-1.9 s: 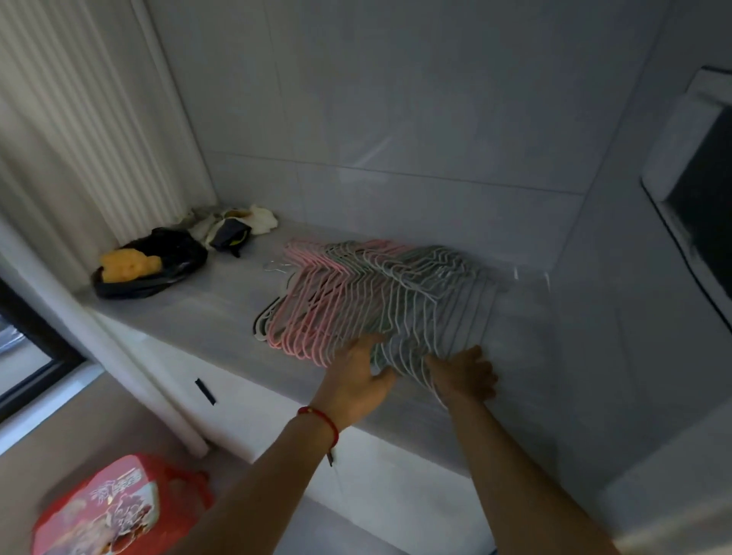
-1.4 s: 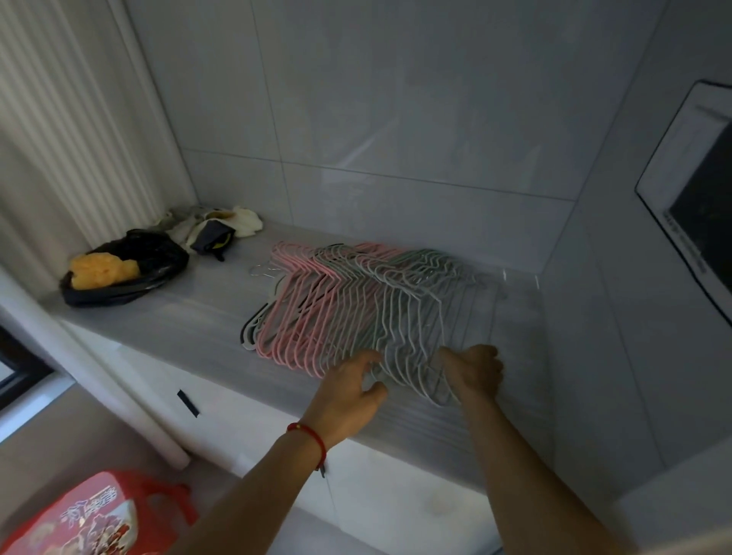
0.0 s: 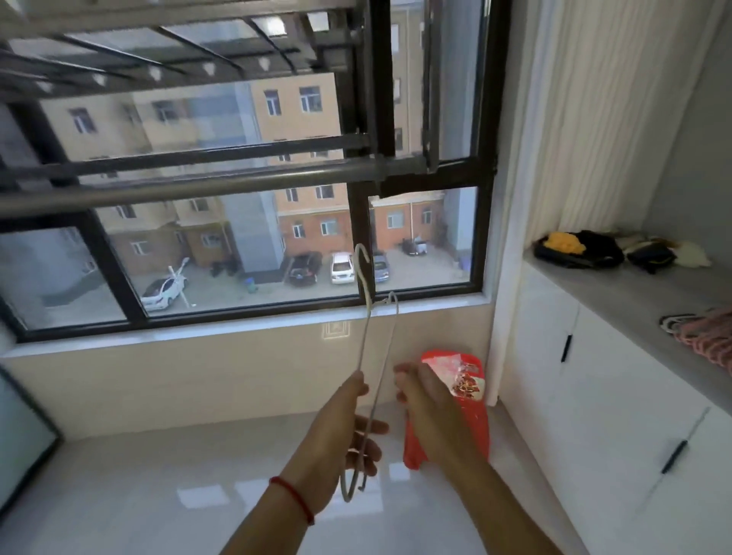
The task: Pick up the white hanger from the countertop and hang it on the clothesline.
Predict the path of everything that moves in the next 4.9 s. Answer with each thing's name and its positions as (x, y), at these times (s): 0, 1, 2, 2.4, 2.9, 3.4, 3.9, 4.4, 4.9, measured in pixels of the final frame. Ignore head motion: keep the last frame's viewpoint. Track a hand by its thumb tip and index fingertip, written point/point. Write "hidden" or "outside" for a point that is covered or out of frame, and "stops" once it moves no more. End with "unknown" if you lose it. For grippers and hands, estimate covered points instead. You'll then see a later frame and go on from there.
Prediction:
white hanger: (373, 360) outside outside outside outside outside stops
left hand: (359, 377)/(373, 394) outside outside outside outside outside (51, 400)/(66, 381) (487, 400)/(494, 381) outside
right hand: (402, 370)/(392, 365) outside outside outside outside outside (102, 416)/(120, 388) (552, 441)/(582, 421) outside

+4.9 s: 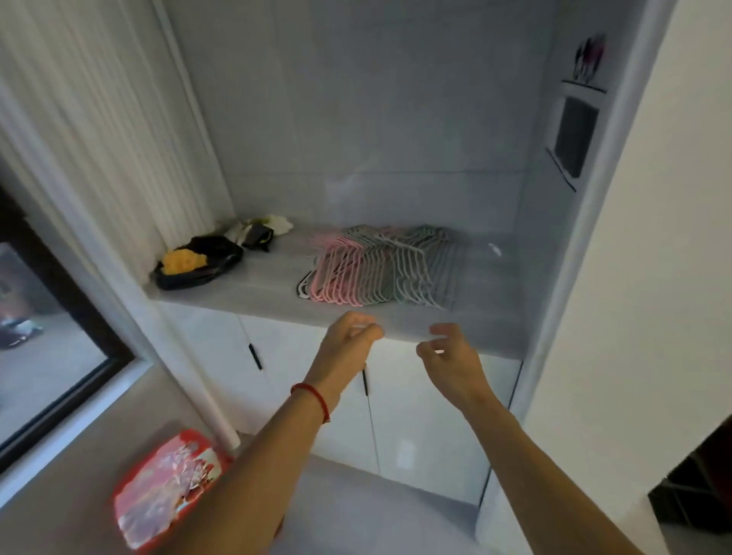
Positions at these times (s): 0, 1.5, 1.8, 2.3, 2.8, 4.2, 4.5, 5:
white hanger: hidden (351, 265) (292, 358) outside hidden hidden hidden hidden
left hand: (378, 330)/(378, 323) (359, 282)/(382, 291) (291, 361)/(304, 359) unknown
right hand: (420, 344)/(429, 330) (359, 287)/(367, 288) (334, 351)/(325, 339) outside unknown

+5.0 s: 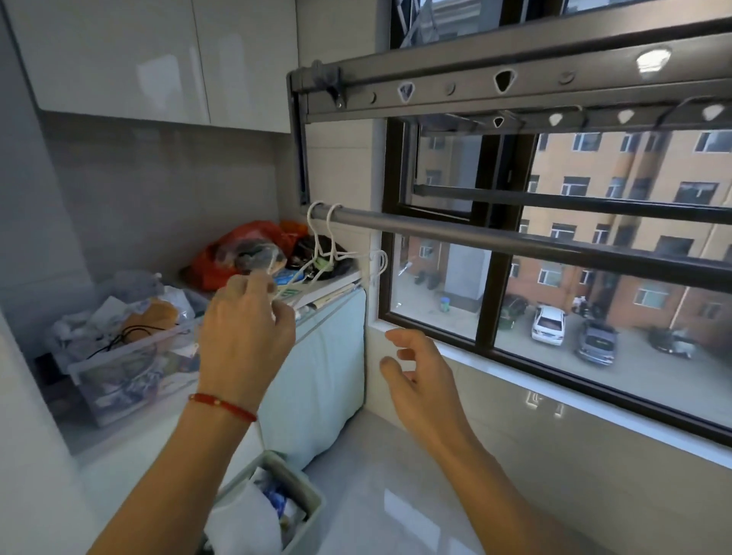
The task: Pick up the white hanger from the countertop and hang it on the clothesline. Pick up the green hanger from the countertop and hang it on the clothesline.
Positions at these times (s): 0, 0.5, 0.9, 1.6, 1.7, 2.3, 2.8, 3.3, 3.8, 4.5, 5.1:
white hanger: hidden hidden hidden hidden hidden hidden hidden hidden hidden outside (335, 312)
left hand: (277, 306)/(273, 295) outside unknown
right hand: (389, 357)/(387, 330) outside unknown

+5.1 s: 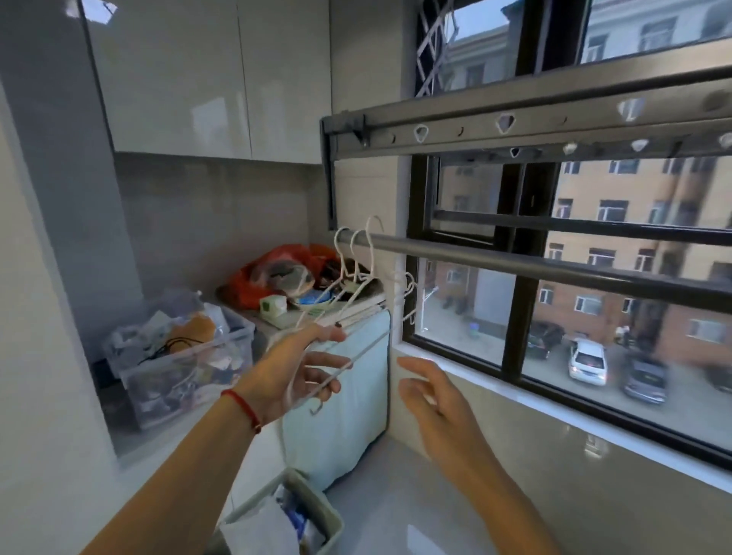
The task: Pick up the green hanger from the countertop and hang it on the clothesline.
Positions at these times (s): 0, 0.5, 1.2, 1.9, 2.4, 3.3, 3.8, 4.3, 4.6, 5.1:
left hand: (337, 336)/(344, 341) (334, 335)/(344, 342) (495, 477)/(511, 455) unknown
right hand: (404, 381)/(397, 360) (369, 361)/(365, 340) (580, 515)/(563, 462) unknown

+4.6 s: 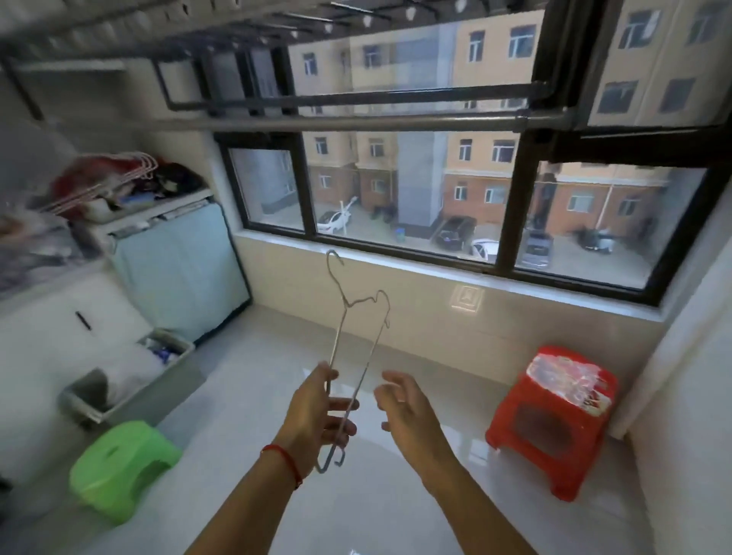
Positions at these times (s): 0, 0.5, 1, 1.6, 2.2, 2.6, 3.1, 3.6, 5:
white hanger: (355, 355) (180, 304) (119, 230) (105, 188) (119, 196) (125, 187) stops
left hand: (327, 365)/(344, 381) (96, 315)/(117, 318) (57, 222)/(75, 229) (42, 169)/(56, 178) (45, 177)/(58, 187) (24, 171)/(30, 164) (224, 247)/(228, 240) (491, 397)/(512, 390) outside
right hand: (376, 380)/(379, 369) (154, 329)/(153, 315) (117, 250)/(113, 240) (73, 183)/(73, 166) (70, 188)/(77, 174) (96, 202)/(102, 188) (234, 250)/(240, 237) (541, 442)/(548, 426) outside

